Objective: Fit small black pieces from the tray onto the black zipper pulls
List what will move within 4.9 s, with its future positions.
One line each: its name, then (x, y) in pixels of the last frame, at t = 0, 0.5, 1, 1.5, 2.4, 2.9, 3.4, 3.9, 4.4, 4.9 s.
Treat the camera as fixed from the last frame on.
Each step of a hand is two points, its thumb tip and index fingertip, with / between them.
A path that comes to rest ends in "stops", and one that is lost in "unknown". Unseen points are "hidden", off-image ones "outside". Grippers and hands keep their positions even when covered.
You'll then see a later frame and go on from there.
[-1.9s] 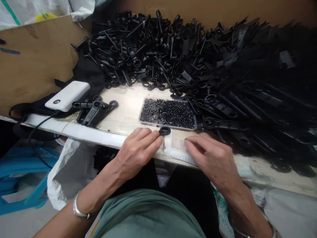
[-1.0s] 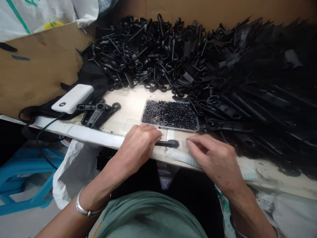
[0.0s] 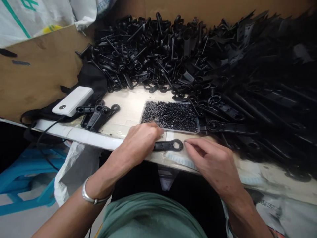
small black piece: hidden (186, 145) (185, 152) (185, 156) (184, 155) (183, 152) (183, 148) (186, 144) hidden hidden
left hand: (156, 134)/(159, 138) (161, 135)/(162, 140) (178, 150)/(183, 155) (181, 155)/(184, 160) (182, 155)/(184, 160) (183, 154)/(185, 160) (183, 150)/(184, 158) (169, 153)/(170, 148) (160, 155)/(168, 151) (160, 155)/(168, 152)
right hand: (189, 144)/(184, 145) (189, 147)/(186, 147) (191, 154)/(188, 155) (191, 159)/(186, 158) (188, 156)/(187, 158) (188, 157)/(185, 154) (186, 149)/(182, 147) (190, 144)/(184, 144) (181, 152)/(179, 150) (179, 150)/(178, 151)

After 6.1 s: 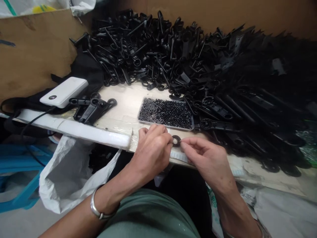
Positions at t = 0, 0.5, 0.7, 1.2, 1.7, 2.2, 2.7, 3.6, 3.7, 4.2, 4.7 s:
small black piece: hidden (179, 145) (179, 147) (178, 146) (177, 147) (177, 147) (177, 148) (177, 149) (178, 149) (180, 150) (181, 152)
left hand: (170, 141)/(171, 147) (180, 146)/(178, 143) (181, 148)/(178, 143) (180, 149)/(178, 143) (180, 148)/(177, 144) (179, 148)/(178, 146) (180, 151)/(177, 147) (179, 149)/(176, 147) (179, 149)/(176, 147) (181, 151)/(178, 149) (181, 154)/(179, 152)
right hand: (181, 143)/(179, 143) (182, 145)/(180, 145) (181, 147)/(179, 145) (182, 146)/(180, 146) (181, 147)/(180, 145) (180, 149)/(178, 146) (181, 149)/(179, 148) (179, 150)/(178, 149) (180, 150)/(180, 150) (183, 152)/(183, 151) (184, 154)/(183, 153)

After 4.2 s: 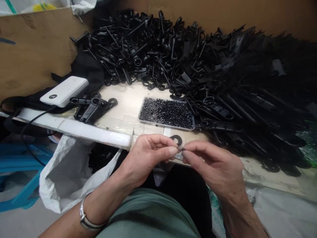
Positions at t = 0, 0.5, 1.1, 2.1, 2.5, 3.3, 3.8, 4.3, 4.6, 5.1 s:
black zipper pull: (173, 139) (173, 139) (173, 139) (173, 139) (173, 139) (164, 143) stops
small black piece: (181, 149) (182, 152) (184, 153) (179, 155) (177, 155) (180, 144) hidden hidden hidden hidden
left hand: (183, 151)/(180, 148) (182, 154)/(180, 152) (180, 152)/(179, 153) (181, 156)/(178, 154) (179, 157)/(178, 155) (157, 148)/(162, 144) (157, 147)/(161, 146) (157, 149)/(168, 147) (157, 151)/(171, 147) (160, 152)/(172, 148)
right hand: (184, 152)/(184, 150) (186, 153)/(185, 153) (187, 156)/(186, 155) (184, 159)/(181, 158) (183, 156)/(180, 159) (183, 146)/(180, 146) (179, 144)/(177, 146) (175, 145)/(173, 146) (175, 144)/(171, 146) (174, 142)/(178, 151)

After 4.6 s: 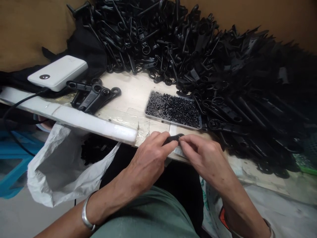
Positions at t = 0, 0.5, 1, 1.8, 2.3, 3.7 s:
black zipper pull: (171, 139) (171, 140) (172, 141) (175, 140) (187, 148) (219, 109)
left hand: (163, 148)/(178, 145) (167, 149)/(179, 146) (163, 144)/(173, 147) (164, 146)/(180, 145) (173, 157)/(191, 155) (161, 130)/(166, 128)
right hand: (183, 142)/(178, 144) (182, 140)/(185, 149) (190, 145)/(180, 149) (200, 145)/(192, 138) (207, 151)/(198, 138) (230, 96)/(220, 90)

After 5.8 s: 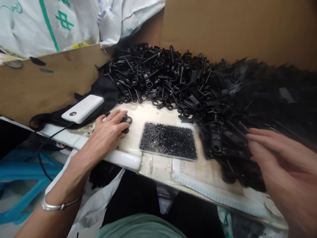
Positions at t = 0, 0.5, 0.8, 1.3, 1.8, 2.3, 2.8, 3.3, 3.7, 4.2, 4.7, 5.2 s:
black zipper pull: (115, 120) (144, 145) (170, 167) (180, 170) (180, 170) (180, 171) (180, 171) (177, 172) stops
small black piece: hidden hidden hidden hidden hidden hidden hidden hidden hidden hidden (180, 147) (161, 137)

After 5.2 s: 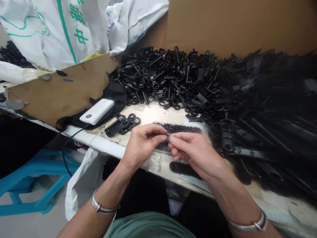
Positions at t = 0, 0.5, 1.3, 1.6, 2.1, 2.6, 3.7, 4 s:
small black piece: (168, 136) (165, 136) (180, 149) (185, 154) (188, 156) (194, 161) (197, 164) (198, 167)
left hand: (168, 137)/(168, 134) (161, 138)/(164, 128) (181, 150)/(175, 139) (184, 154)/(177, 141) (188, 157)/(180, 144) (194, 159)/(185, 145) (198, 165)/(190, 152) (199, 167)/(191, 153)
right hand: (168, 137)/(167, 143) (164, 135)/(165, 140) (182, 150)/(182, 147) (188, 156)/(187, 151) (194, 159)/(192, 152) (201, 162)/(198, 157) (205, 170)/(200, 162) (201, 170)/(203, 166)

